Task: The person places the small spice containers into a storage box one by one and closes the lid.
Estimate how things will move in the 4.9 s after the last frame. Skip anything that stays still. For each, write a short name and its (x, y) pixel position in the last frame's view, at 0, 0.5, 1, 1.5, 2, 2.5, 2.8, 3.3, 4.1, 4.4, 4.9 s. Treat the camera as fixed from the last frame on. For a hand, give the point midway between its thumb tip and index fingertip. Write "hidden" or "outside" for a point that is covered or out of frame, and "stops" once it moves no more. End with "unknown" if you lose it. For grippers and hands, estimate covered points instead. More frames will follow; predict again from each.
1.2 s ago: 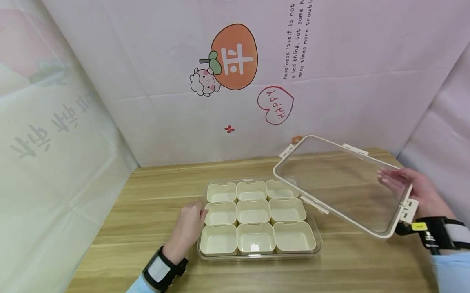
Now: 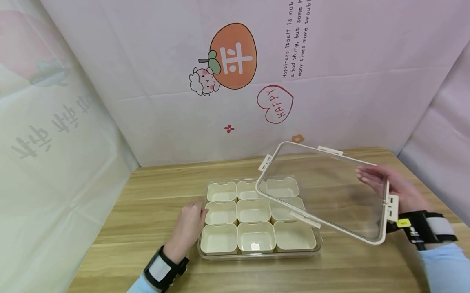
clear lid with cream rim and latches: (323, 190) (315, 194) (308, 197) (302, 199) (293, 202) (286, 206) (281, 208) (275, 208) (264, 209) (260, 209) (258, 210)
left hand: (209, 213) (209, 213) (209, 212) (210, 212) (210, 208) (210, 210) (209, 210) (209, 211) (195, 210) (190, 211) (185, 211)
right hand: (373, 169) (363, 170) (354, 171) (342, 170) (330, 170) (320, 171) (315, 172) (308, 173) (295, 172) (291, 172) (288, 174)

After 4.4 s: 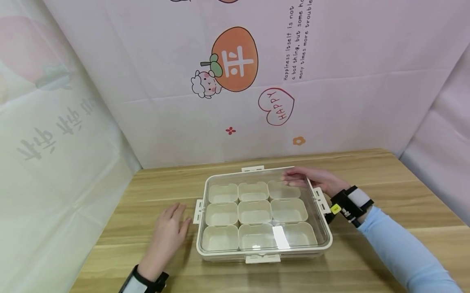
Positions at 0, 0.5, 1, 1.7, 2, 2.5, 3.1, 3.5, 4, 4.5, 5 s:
right hand: (292, 173) (289, 176) (290, 176) (293, 176) (296, 177) (297, 175) (298, 176) (298, 174) (299, 176) stops

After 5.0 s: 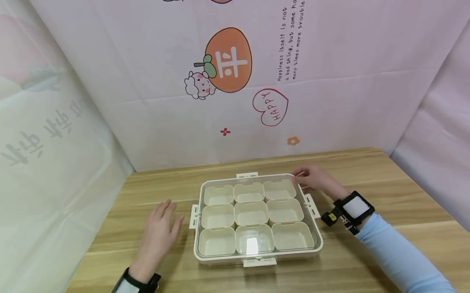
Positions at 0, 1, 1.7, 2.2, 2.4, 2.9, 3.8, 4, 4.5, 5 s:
left hand: (184, 210) (206, 207) (206, 205) (206, 207) (207, 209) (208, 213) (209, 205) (208, 205) (208, 205) (231, 216)
right hand: (296, 177) (305, 197) (306, 199) (308, 197) (313, 209) (312, 213) (308, 206) (307, 205) (307, 205) (298, 184)

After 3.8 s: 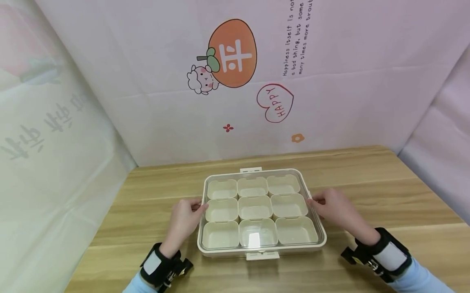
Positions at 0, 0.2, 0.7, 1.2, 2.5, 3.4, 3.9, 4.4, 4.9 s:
left hand: (211, 204) (211, 203) (211, 203) (234, 215) (276, 250) (270, 251) (270, 251) (269, 251) (268, 248)
right hand: (313, 206) (312, 205) (312, 205) (303, 183) (258, 176) (259, 176) (258, 177) (258, 175) (260, 170)

